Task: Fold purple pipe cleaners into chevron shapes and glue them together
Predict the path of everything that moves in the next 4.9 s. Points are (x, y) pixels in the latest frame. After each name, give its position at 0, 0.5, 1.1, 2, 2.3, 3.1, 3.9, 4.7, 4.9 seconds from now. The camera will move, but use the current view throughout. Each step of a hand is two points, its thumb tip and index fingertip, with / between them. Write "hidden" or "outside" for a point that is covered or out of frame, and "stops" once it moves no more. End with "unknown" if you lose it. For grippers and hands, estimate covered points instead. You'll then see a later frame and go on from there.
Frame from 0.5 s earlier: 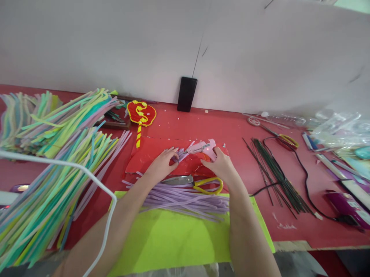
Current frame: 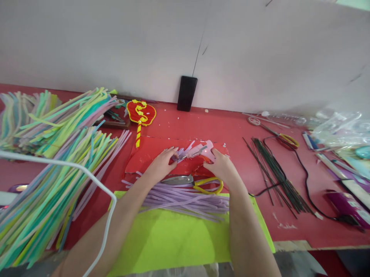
pink hot glue gun: (204, 149) (202, 150) (202, 150) (208, 149) (209, 149) (219, 147) (224, 151) stops
right hand: (206, 163)/(208, 154) (205, 162)/(207, 158) (205, 163)/(206, 158) (210, 162)/(213, 160) (212, 162)/(214, 160) (216, 158)/(220, 156) (191, 154)/(188, 155) stops

